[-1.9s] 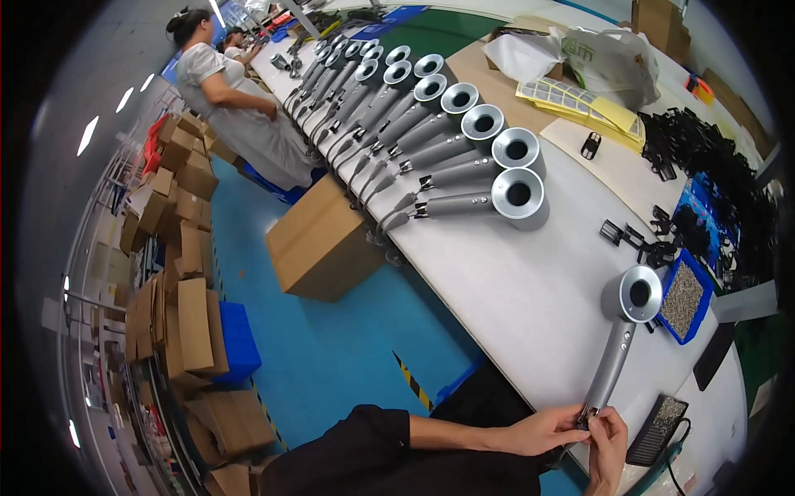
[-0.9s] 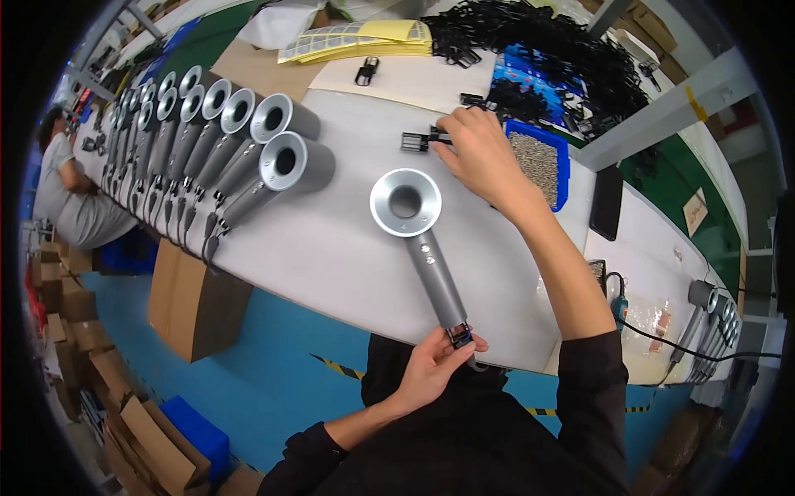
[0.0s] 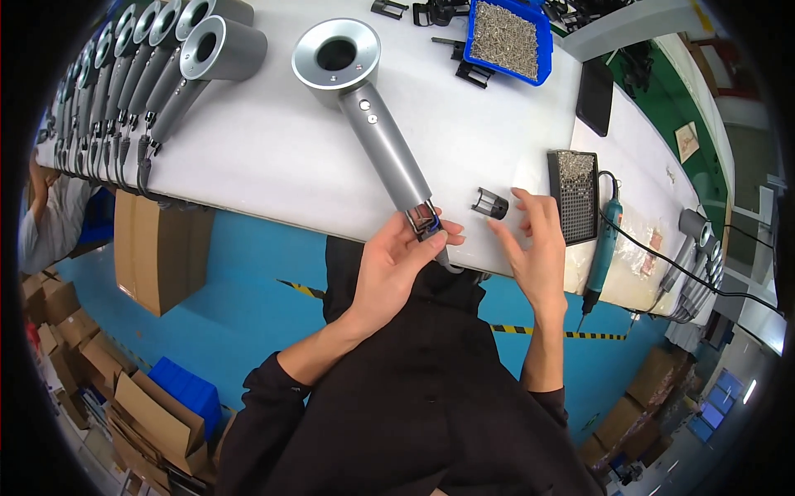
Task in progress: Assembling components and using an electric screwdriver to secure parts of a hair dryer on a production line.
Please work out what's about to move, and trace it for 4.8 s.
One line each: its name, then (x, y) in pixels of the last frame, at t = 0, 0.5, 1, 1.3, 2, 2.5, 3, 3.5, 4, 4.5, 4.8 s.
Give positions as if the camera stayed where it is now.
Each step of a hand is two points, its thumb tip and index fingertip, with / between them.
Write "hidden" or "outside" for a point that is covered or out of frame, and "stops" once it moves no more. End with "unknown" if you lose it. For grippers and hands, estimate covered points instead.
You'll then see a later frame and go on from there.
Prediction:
grey hair dryer: (363, 107) (364, 104) (369, 105) (365, 104) (324, 134) (336, 128) (342, 123) (353, 105) (390, 95) (440, 109) (407, 92)
black plastic handle clip: (491, 203) (435, 213) (426, 215) (422, 214) (405, 239) (406, 234) (412, 231) (414, 209) (440, 205) (473, 221) (450, 210)
left hand: (439, 237)/(442, 215) (394, 204)/(440, 204) (438, 216)/(444, 214) (435, 208)/(438, 217) (394, 222)/(428, 212) (386, 224)/(424, 218) (398, 222)/(426, 220) (391, 209)/(418, 204) (423, 189)/(450, 193) (463, 208)/(483, 210) (439, 198)/(461, 209)
right hand: (497, 217)/(518, 195) (432, 236)/(455, 212) (425, 237)/(444, 214) (428, 234)/(439, 210) (393, 256)/(402, 236) (398, 258)/(397, 248) (407, 246)/(398, 250) (422, 227)/(427, 238) (513, 49)/(514, 45) (541, 58)/(540, 58) (508, 153)/(504, 143)

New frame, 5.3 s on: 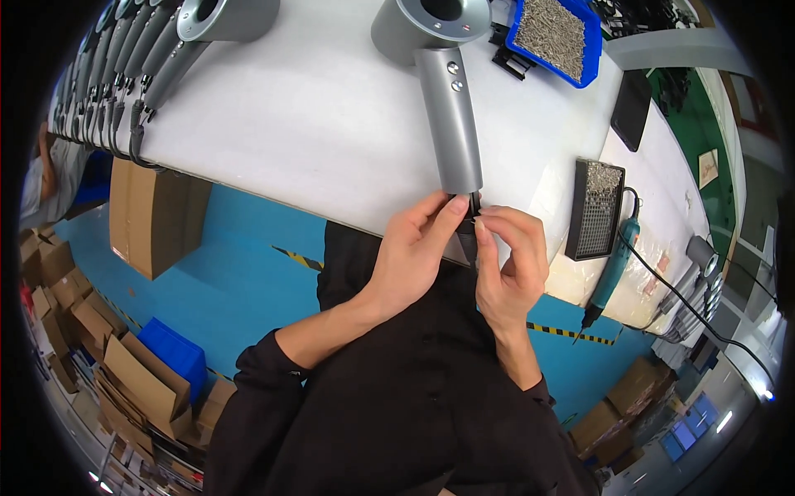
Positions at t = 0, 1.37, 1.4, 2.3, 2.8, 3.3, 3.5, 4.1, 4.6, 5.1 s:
grey hair dryer: (442, 79) (422, 73) (424, 71) (442, 82) (445, 84) (447, 86) (451, 87) (438, 83) (400, 89) (387, 146)
black plastic handle clip: (471, 208) (455, 206) (455, 206) (465, 213) (466, 215) (466, 216) (469, 217) (461, 212) (443, 213) (450, 246)
teal electric screwdriver: (611, 273) (620, 256) (621, 255) (616, 313) (612, 320) (575, 342) (576, 340) (584, 336) (681, 308) (685, 292)
left hand: (458, 200)/(475, 200) (439, 191)/(466, 197) (440, 192)/(467, 197) (453, 198)/(478, 211) unknown
right hand: (478, 226)/(485, 215) (610, 267)/(621, 266) (611, 266)/(622, 261) (631, 312)/(661, 264) (631, 315)/(657, 271) (565, 321)/(611, 288) (573, 336)/(595, 303) (554, 318)/(603, 284) (686, 277)/(685, 273) (685, 257)/(680, 256)

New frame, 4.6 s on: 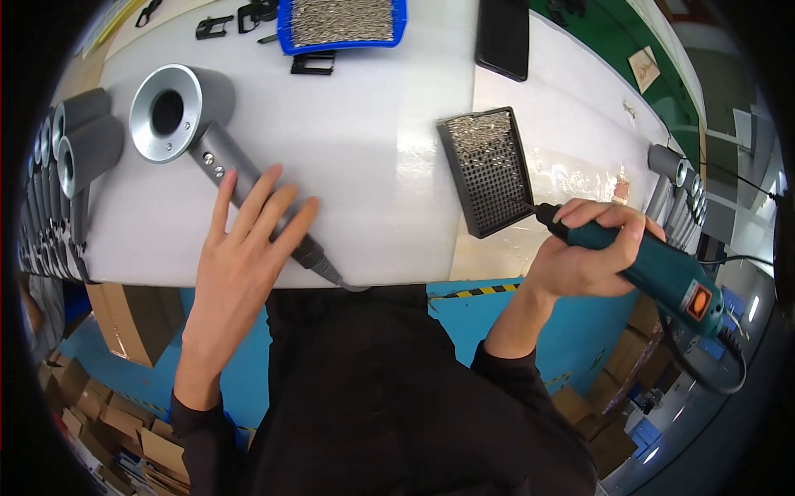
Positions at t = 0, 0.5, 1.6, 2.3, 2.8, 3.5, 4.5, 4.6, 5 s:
grey hair dryer: (219, 156) (213, 224) (275, 224) (274, 221) (284, 221) (282, 220) (278, 231) stops
black plastic handle clip: (306, 249) (317, 282) (399, 241) (417, 244) (435, 265) (421, 258) (408, 240) stops
teal electric screwdriver: (641, 260) (644, 235) (569, 332) (577, 327) (591, 304) (601, 338) (572, 335) stops
left hand: (260, 244)/(303, 208) (292, 244)/(287, 241) (388, 213)/(367, 210) (407, 244)/(398, 206) (412, 253)/(445, 201) (394, 260)/(408, 215) unknown
right hand: (636, 219)/(636, 212) (632, 190)/(627, 189) (612, 337)/(629, 294) (627, 332)/(642, 291) (634, 299)/(637, 263) (650, 346)/(657, 309) (615, 339)/(633, 299) stops

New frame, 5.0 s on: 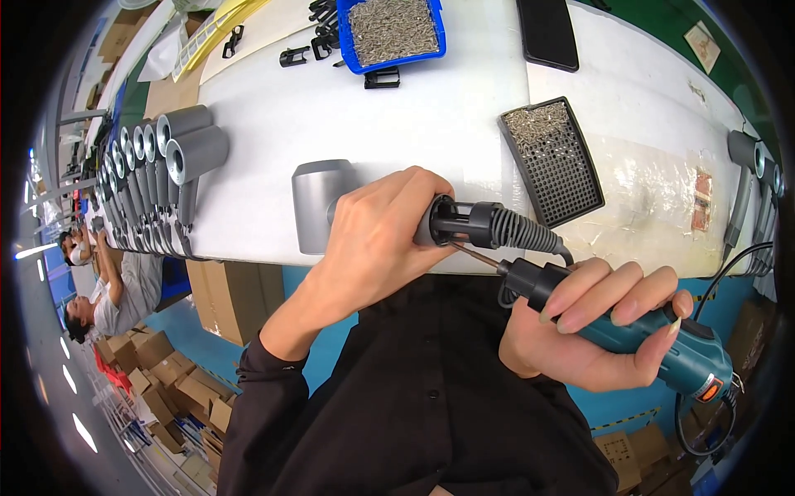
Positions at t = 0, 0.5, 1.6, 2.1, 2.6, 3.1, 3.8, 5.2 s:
grey hair dryer: (353, 213) (355, 214) (349, 196) (343, 211) (346, 221) (338, 224) (338, 224) (306, 283)
black plastic handle clip: (470, 223) (472, 224) (462, 237) (463, 254) (468, 241) (455, 244) (457, 242) (382, 296)
teal electric screwdriver: (621, 326) (623, 320) (708, 213) (694, 183) (668, 342) (621, 315) (607, 307) (640, 195)
left hand: (450, 234)/(438, 199) (449, 234)/(440, 200) (405, 220)/(422, 189) (423, 225)/(418, 208) (430, 222)/(424, 215) (439, 223)/(416, 215) (430, 221)/(417, 214) (368, 284)/(358, 277)
right hand: (674, 341)/(693, 289) (676, 329)/(690, 275) (714, 182)/(712, 173) (676, 143)/(673, 156) (723, 368)/(724, 327) (665, 320)/(670, 270) (647, 312)/(665, 261) (490, 287)/(521, 270)

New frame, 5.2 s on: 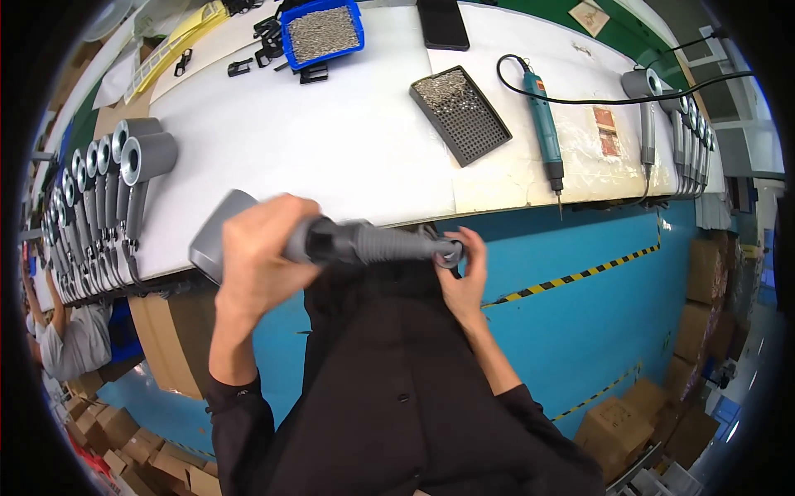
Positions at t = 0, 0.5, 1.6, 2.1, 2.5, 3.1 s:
grey hair dryer: (258, 238) (169, 243) (165, 198) (232, 199) (289, 204) (316, 199)
black plastic handle clip: (333, 241) (311, 236) (299, 194) (364, 203) hidden hidden
grey perforated filter cap: (448, 253) (417, 260) (432, 221) (404, 201) (400, 224) (426, 245)
left hand: (317, 237)/(309, 219) (274, 203)/(238, 190) (228, 188)/(238, 168) (304, 210)/(301, 188) (346, 221)/(356, 202) (382, 223)/(384, 217)
right hand: (433, 254)/(458, 230) (418, 268)/(424, 238) (404, 248)/(422, 186) (378, 240)/(384, 170) (381, 257)/(395, 197) (438, 227)/(426, 263)

